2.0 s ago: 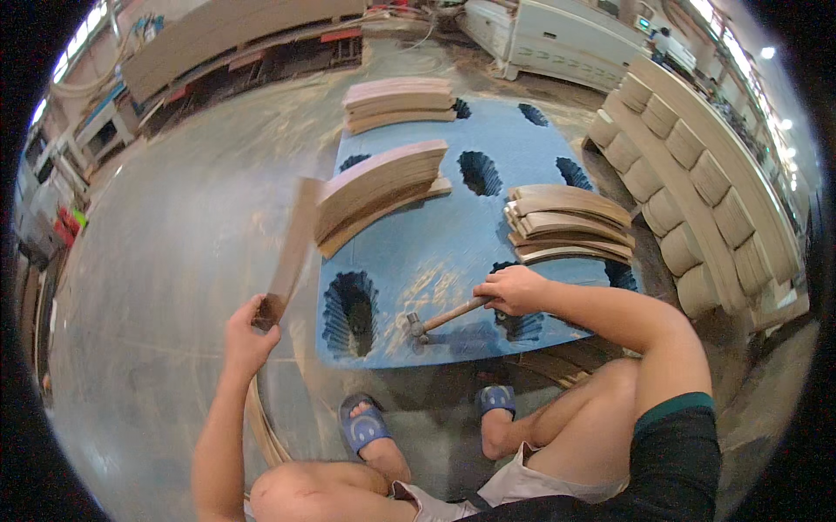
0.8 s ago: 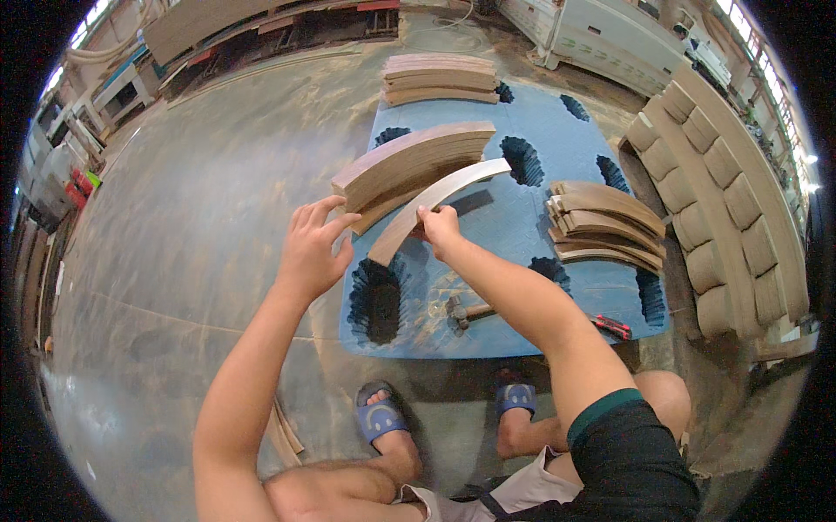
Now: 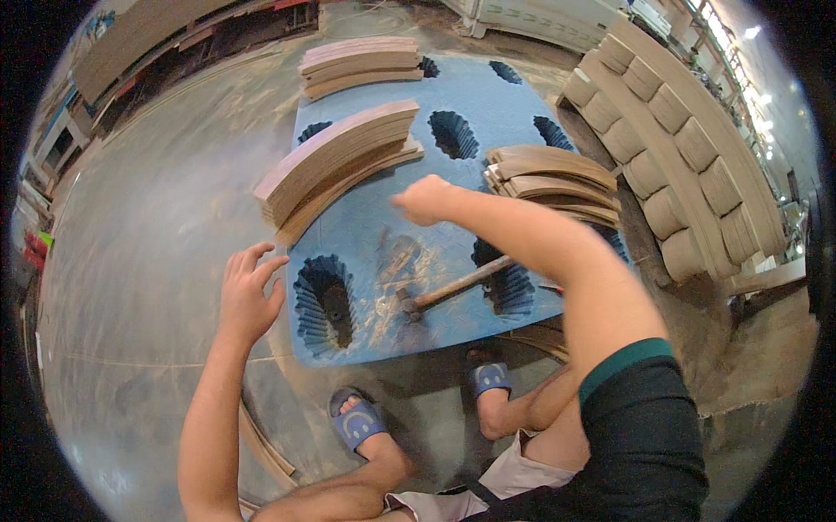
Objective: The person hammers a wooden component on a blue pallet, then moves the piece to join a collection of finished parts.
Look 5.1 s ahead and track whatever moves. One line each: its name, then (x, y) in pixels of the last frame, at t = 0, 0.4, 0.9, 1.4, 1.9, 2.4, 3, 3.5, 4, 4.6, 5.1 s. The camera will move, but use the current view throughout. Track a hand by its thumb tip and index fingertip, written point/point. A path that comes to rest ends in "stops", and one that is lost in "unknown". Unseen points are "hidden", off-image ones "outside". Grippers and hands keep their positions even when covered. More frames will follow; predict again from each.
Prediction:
left hand: (274, 284)/(282, 262) (293, 280)/(302, 260) (308, 284)/(318, 265) (307, 295)/(317, 276) unknown
right hand: (413, 213)/(402, 205) (516, 180)/(510, 157) (533, 225)/(517, 204) (541, 236)/(524, 214) (539, 236)/(521, 209) (535, 236)/(513, 209) (520, 241)/(493, 221) (527, 234)/(509, 216) (557, 229)/(553, 200) (555, 231)/(550, 200) (564, 227)/(555, 211)

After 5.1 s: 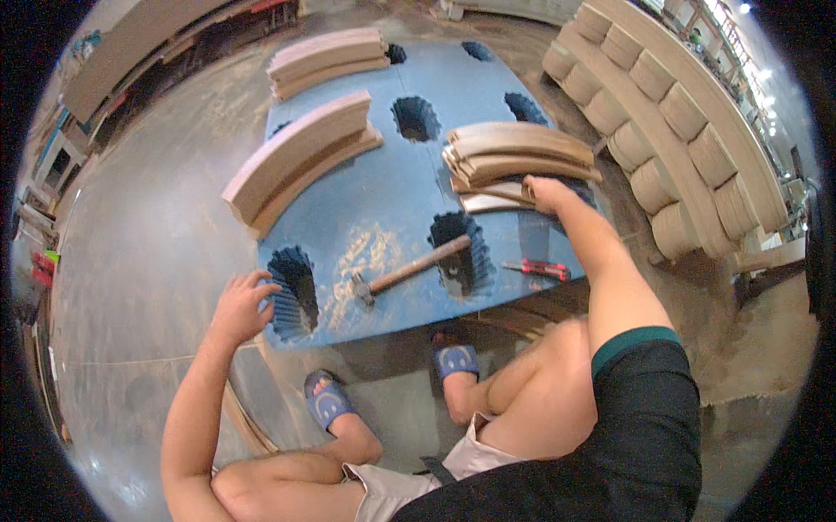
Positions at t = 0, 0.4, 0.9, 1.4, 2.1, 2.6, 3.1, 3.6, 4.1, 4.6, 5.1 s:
curved wooden slat: (525, 191) (520, 201) (503, 206) (321, 264) (310, 295) (343, 318) (351, 316) stops
hammer with wooden handle: (414, 268) (414, 268) (414, 268) (414, 268) (408, 272) (423, 253) (432, 247) (432, 251) (433, 262) (383, 349) (451, 232)
left hand: (270, 307)/(276, 289) (263, 310)/(270, 295) (268, 311)/(276, 296) (310, 293)/(306, 270) (262, 336)/(260, 328) (320, 381)/(303, 355) (321, 381)/(307, 351) stops
right hand: (538, 202)/(527, 186) (540, 221)/(525, 195) (533, 216)/(512, 192) (370, 244)/(354, 235) (433, 272)/(422, 260) (434, 269)/(429, 265) (444, 261)/(438, 248) (447, 261)/(439, 250) (449, 277)/(441, 264) (427, 347)/(398, 340) (471, 256)/(460, 231)

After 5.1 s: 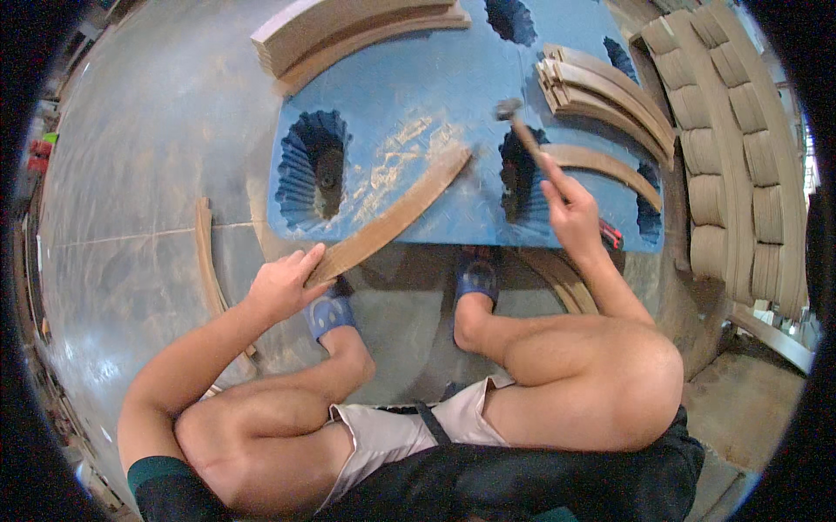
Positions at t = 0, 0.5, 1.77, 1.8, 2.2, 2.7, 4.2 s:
hammer with wooden handle: (536, 151) (523, 161) (441, 264) (425, 276) (427, 235) (492, 176) (461, 229)
right hand: (546, 185)/(545, 154) (530, 181)/(524, 159) (485, 259)/(470, 246) (479, 276)/(459, 258) (468, 262)/(442, 242) (516, 212)/(507, 183) (493, 241)/(476, 217)

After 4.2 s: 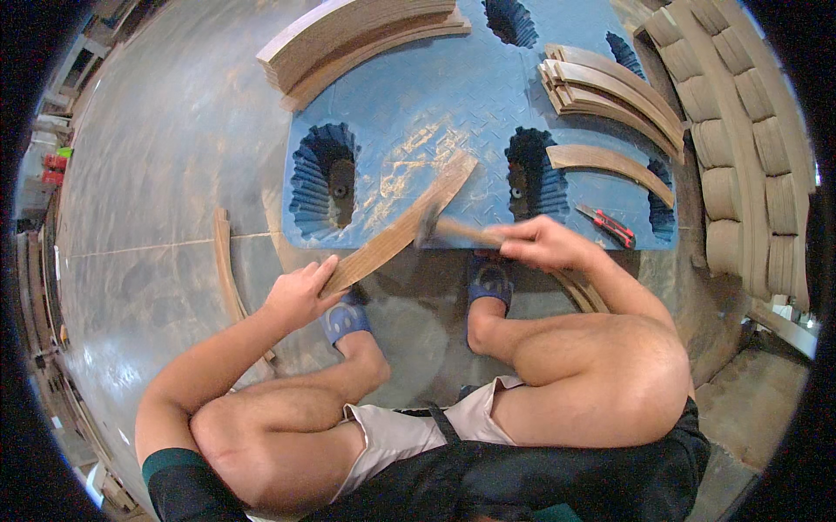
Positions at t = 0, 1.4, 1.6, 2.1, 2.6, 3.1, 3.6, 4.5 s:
hammer with wooden handle: (470, 234) (528, 174) (507, 188) (460, 272) (455, 240) (456, 262) (522, 177) (498, 169)
left hand: (341, 297)/(332, 259) (337, 297)/(332, 258) (338, 299)/(333, 259) (336, 300)/(331, 263) (358, 311)/(344, 276) (359, 312)/(347, 277) (349, 309)/(337, 271) (343, 290)/(336, 253)
right hand: (503, 244)/(486, 221) (540, 216)/(539, 181) (527, 212)/(516, 189) (502, 280)/(480, 263) (501, 278)/(474, 248) (496, 291)/(473, 264) (532, 228)/(538, 183) (526, 188)/(511, 171)

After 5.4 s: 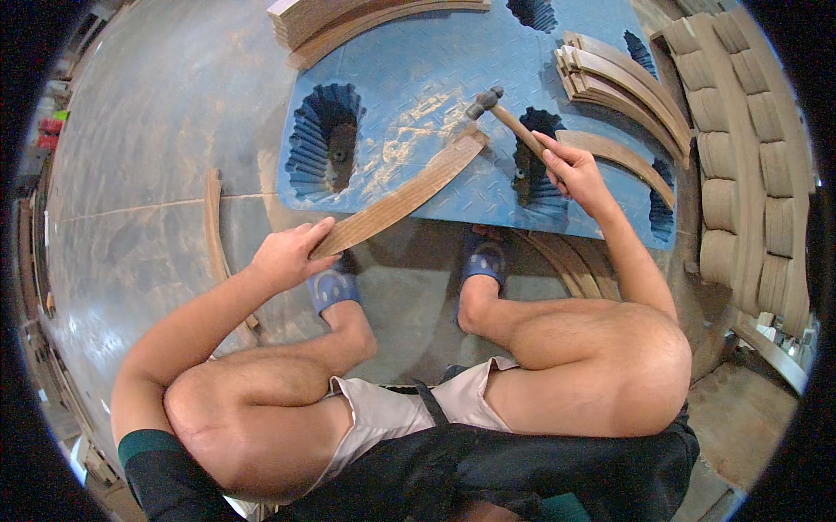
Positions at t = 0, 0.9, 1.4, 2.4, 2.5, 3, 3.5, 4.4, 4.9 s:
curved wooden slat: (405, 200) (409, 198) (407, 206) (417, 204) (416, 207) (421, 204) (419, 202) (410, 163) (401, 154)
hammer with wooden handle: (522, 134) (522, 145) (473, 213) (484, 199) (464, 228) (506, 168) (526, 157) (542, 135) (518, 143)
left hand: (332, 260)/(331, 221) (336, 262)/(333, 223) (345, 274)/(337, 234) (354, 288)/(341, 255) (355, 288)/(341, 255) (358, 284)/(344, 254) (355, 283)/(345, 250) (327, 236)/(329, 193) (318, 227)/(320, 185)
right hand: (541, 158)/(529, 140) (545, 170)/(535, 151) (519, 234)/(501, 208) (511, 232)/(509, 209) (501, 253)/(496, 228) (527, 209)/(527, 189) (536, 195)/(536, 177) (567, 175)/(570, 153) (536, 187)/(533, 147)

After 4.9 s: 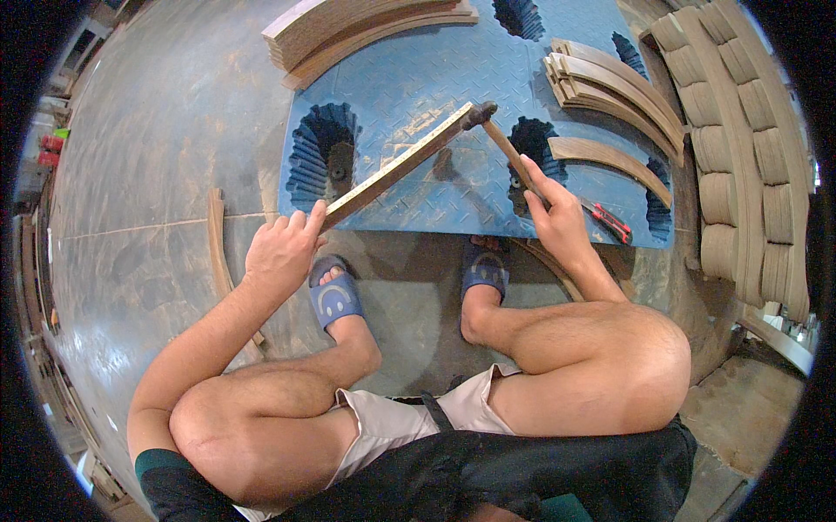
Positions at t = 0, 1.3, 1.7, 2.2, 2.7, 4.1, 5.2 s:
curved wooden slat: (397, 170) (400, 167) (399, 169) (393, 178) (404, 216) (406, 224) (445, 166)
hammer with wooden handle: (511, 153) (499, 152) (499, 151) (515, 143) (516, 155) (486, 181) (508, 152)
left hand: (319, 243)/(319, 202) (319, 243)/(324, 201) (322, 245)/(325, 202) (336, 253)/(326, 213) (356, 297)/(337, 277) (359, 292)/(336, 272) (414, 222)/(409, 178)
right hand: (530, 195)/(526, 156) (521, 194)/(516, 157) (520, 193)/(516, 155) (527, 188)/(529, 150) (526, 192)/(526, 160) (504, 220)/(501, 189) (519, 195)/(521, 164)

